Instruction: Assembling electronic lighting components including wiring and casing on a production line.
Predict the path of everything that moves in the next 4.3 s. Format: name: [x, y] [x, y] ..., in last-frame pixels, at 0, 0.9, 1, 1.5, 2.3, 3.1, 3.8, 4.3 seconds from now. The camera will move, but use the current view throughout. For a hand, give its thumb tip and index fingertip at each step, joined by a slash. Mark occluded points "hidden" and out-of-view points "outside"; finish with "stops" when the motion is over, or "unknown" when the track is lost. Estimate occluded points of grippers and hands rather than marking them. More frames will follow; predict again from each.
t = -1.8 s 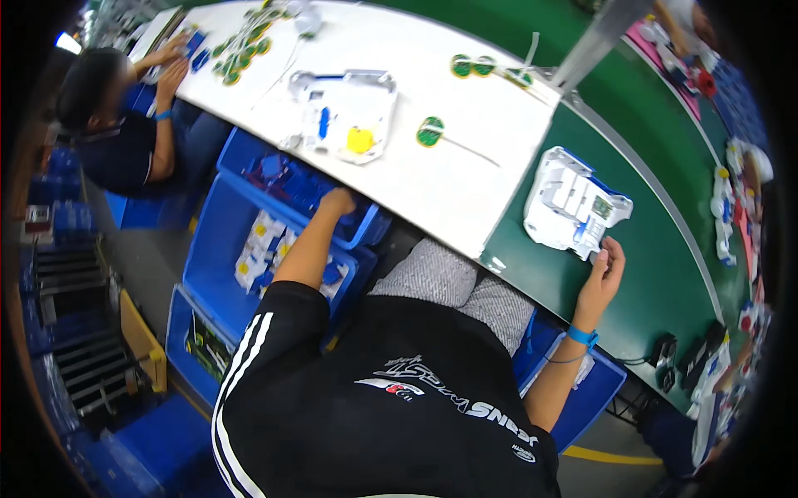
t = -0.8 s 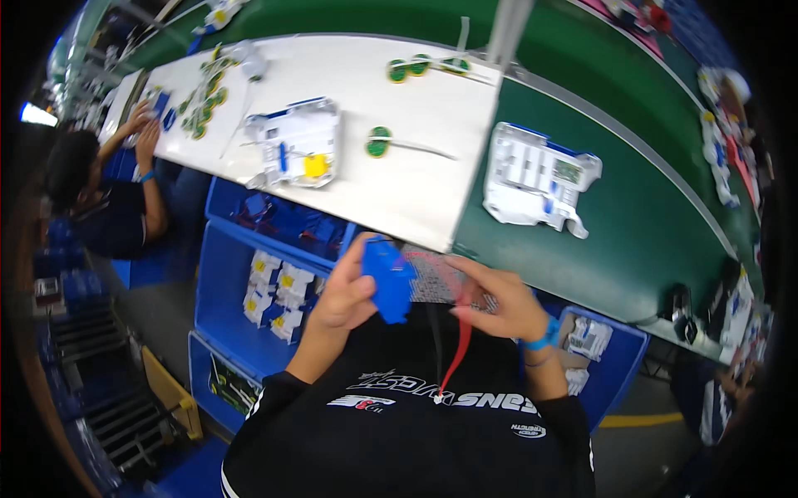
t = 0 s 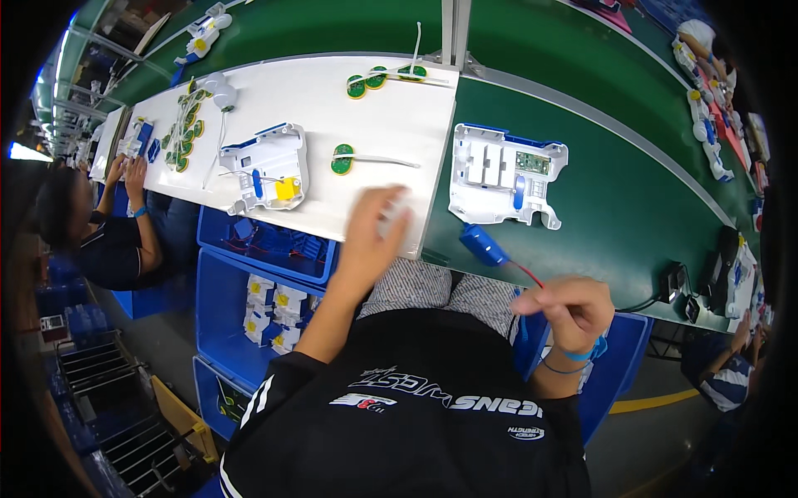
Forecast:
blue battery holder with wires: [483, 245] [514, 289] [518, 290] hidden hidden [625, 251] [515, 97] [519, 109]
round yellow-green circuit module with cable: [343, 158] [384, 187] [410, 200] [492, 247] [494, 241] [625, 19] [490, 48] [500, 44]
left hand: [407, 214]/[402, 189] [400, 194]/[379, 162] [428, 212]/[411, 168] [493, 264]/[517, 234] [481, 257]/[507, 223] [673, 49]/[662, 3] [501, 53]/[495, 43] [516, 46]/[516, 46]
right hand: [545, 313]/[550, 303] [506, 251]/[502, 248] [510, 258]/[507, 254] [503, 279]/[512, 275] [506, 268]/[514, 268] [570, 106]/[581, 102] [507, 106]/[503, 94] [500, 158]/[498, 153]

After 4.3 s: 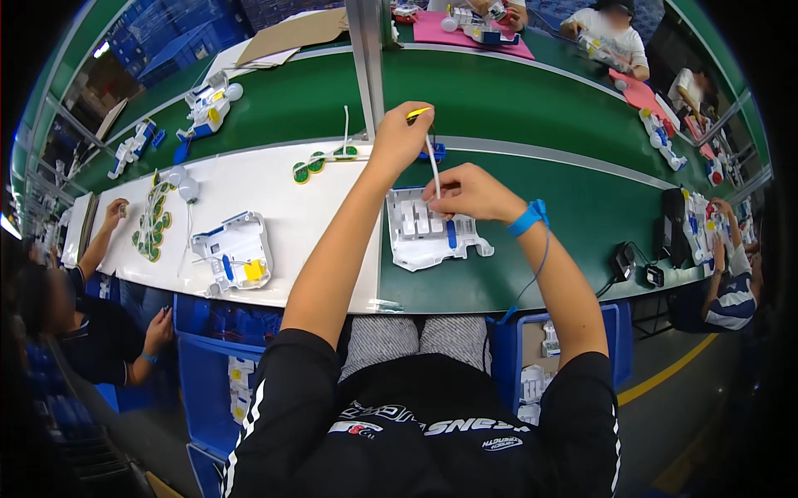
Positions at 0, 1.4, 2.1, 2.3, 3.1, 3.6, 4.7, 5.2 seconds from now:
round yellow-green circuit module with cable: [418, 113] [435, 151] [422, 156] [387, 176] [382, 219] [386, 212] [395, 212] [399, 210]
left hand: [430, 112]/[431, 111] [446, 151]/[444, 150] [435, 171]/[431, 147] [401, 187]/[391, 164] [393, 229]/[383, 208] [395, 226]/[387, 204] [402, 221]/[398, 205] [399, 206]/[398, 193]
right hand: [434, 210]/[432, 206] [452, 212]/[450, 210] [430, 199]/[430, 176] [438, 200]/[440, 191] [433, 244]/[419, 209] stops

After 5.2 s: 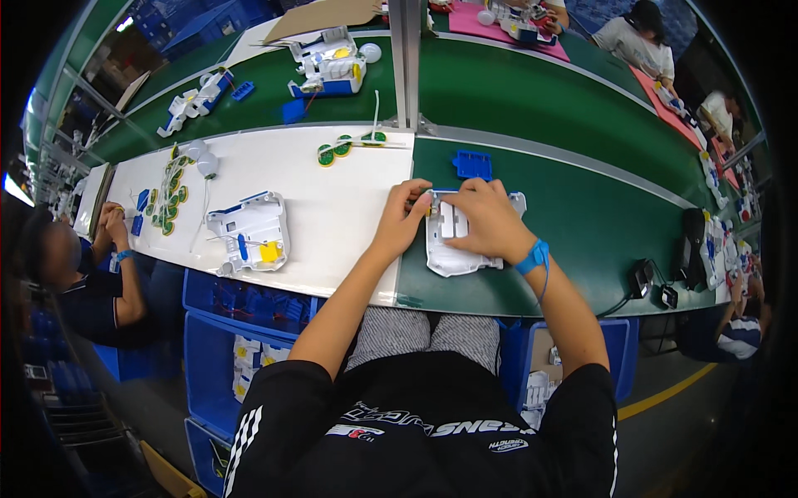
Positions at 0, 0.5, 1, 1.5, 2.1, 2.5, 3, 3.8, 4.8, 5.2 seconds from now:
round yellow-green circuit module with cable: [325, 154] [325, 154] [325, 154] [325, 154] [316, 159] [334, 179] [330, 186] hidden [293, 207] [325, 209]
round yellow-green circuit module with cable: [374, 138] [374, 138] [374, 138] [374, 138] [374, 138] [374, 138] [374, 138] [325, 192] [331, 184] [331, 184]
left hand: [428, 198]/[427, 186] [436, 203]/[455, 187] [437, 195]/[450, 194] [423, 186]/[430, 175] [330, 159]/[318, 151] [338, 182]/[323, 178] [341, 191]/[323, 179] [309, 197]/[315, 175] [302, 199]/[292, 191] [333, 203]/[329, 194]
right hand: [453, 243]/[446, 203] [461, 249]/[450, 206] [451, 243]/[448, 199] [462, 234]/[460, 192] [540, 250]/[529, 241] [533, 250]/[522, 242] [531, 247]/[522, 242] [529, 253]/[522, 251] [642, 430]/[582, 449] [606, 428]/[585, 444]

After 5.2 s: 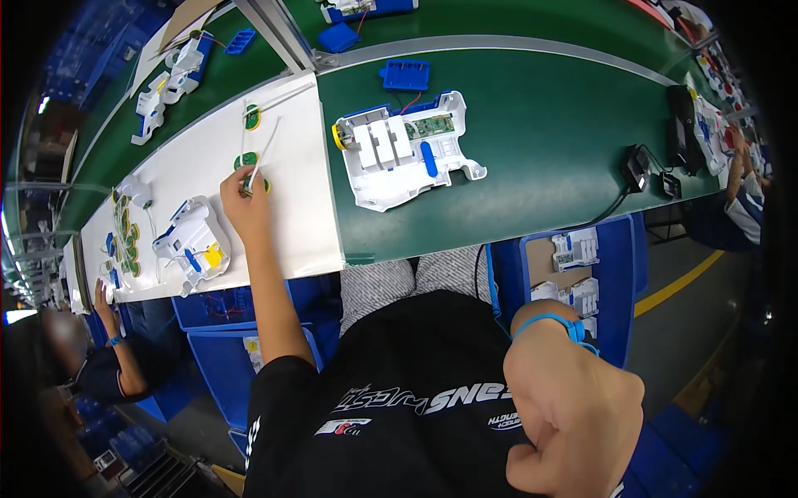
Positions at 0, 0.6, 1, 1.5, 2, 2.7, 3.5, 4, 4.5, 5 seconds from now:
round yellow-green circuit module with cable: [253, 186] [249, 180] [256, 177] [256, 183] [263, 179] [265, 182] [271, 170] [264, 163] [264, 182] [263, 179]
left hand: [259, 176]/[252, 169] [253, 171]/[244, 164] [258, 168]/[249, 162] [260, 176]/[252, 169] [270, 176]/[256, 168] [283, 179]/[263, 168] [287, 168]/[269, 154] [283, 172]/[269, 155] [275, 184]/[259, 162] [276, 181]/[258, 158]
right hand: [557, 495]/[542, 485] [566, 484]/[586, 446] [581, 489]/[583, 451] [537, 190]/[531, 216] [514, 189]/[513, 209] [511, 192]/[519, 212] [519, 176]/[527, 199] [520, 176]/[527, 199] [510, 186]/[521, 208] [509, 192]/[520, 210]

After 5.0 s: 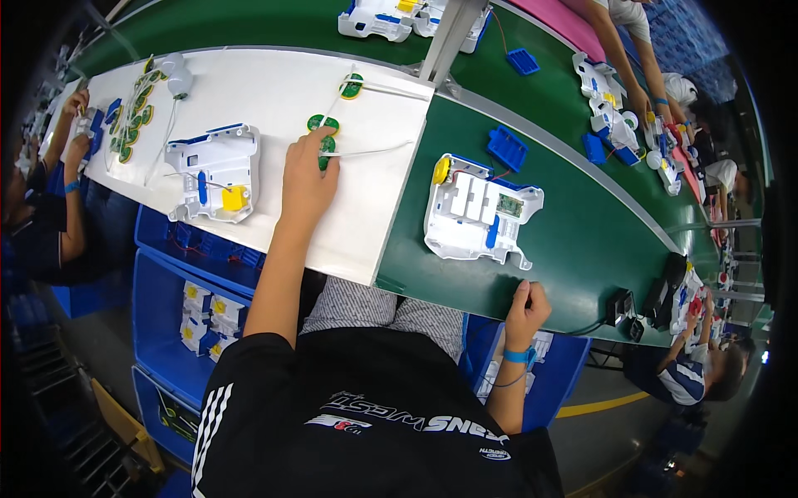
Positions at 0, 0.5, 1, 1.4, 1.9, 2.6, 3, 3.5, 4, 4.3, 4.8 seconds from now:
white light bulb with cable: [180, 82] [180, 82] [180, 71] [178, 66] [418, 126] [508, 127] [490, 144] [490, 148] [501, 177] stops
left hand: [333, 161]/[332, 130] [335, 157]/[330, 127] [180, 70]/[169, 59] [207, 80]/[203, 56] [381, 137]/[452, 141] [530, 177]/[519, 102] [512, 186]/[498, 117] [503, 179]/[500, 126] [488, 187]/[515, 157] stops
right hand: [523, 282]/[522, 299] [527, 278]/[527, 297] [528, 274]/[528, 293] [525, 273]/[525, 291] [552, 254]/[576, 223] [571, 202]/[554, 198] [518, 191]/[522, 184] [523, 196]/[531, 192] [528, 214]/[528, 208] stops

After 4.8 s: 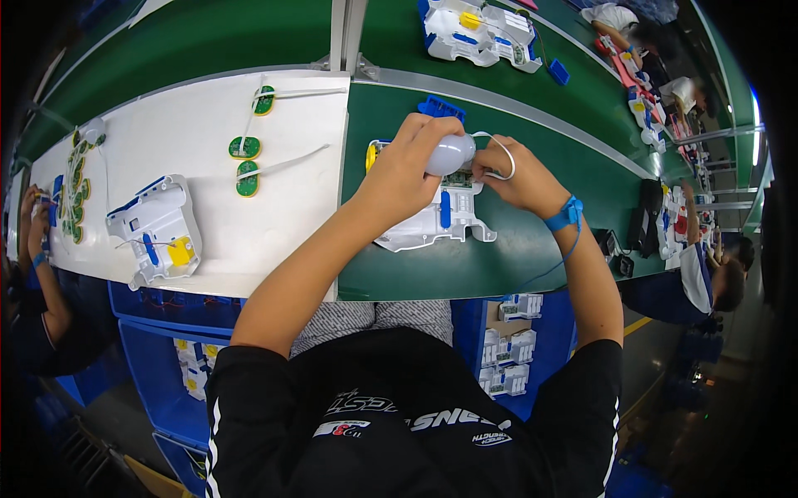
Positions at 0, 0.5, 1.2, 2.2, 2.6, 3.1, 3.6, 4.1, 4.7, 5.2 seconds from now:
white light bulb with cable: [450, 153] [450, 153] [450, 154] [455, 156] [459, 155] [381, 97] [394, 102] [423, 104] stops
white casing with green circuit board: [430, 207] [430, 207] [430, 207] [430, 207] [430, 207] [429, 199] [426, 197] [428, 193] stops
left hand: [436, 166]/[458, 132] [436, 168]/[460, 133] [434, 169]/[456, 134] [440, 170]/[463, 134] [457, 181]/[466, 139] [409, 114]/[367, 73] [393, 117]/[371, 84] [392, 102]/[398, 94] [183, 265]/[167, 247] [204, 227]/[187, 217]
right hand: [483, 181]/[480, 175] [481, 181]/[477, 174] [477, 175]/[475, 174] [476, 172]/[473, 170] [508, 169]/[505, 169] [473, 159]/[474, 152] [466, 161]/[468, 151] [480, 152]/[475, 141] [507, 152]/[499, 146] [495, 152]/[488, 148]

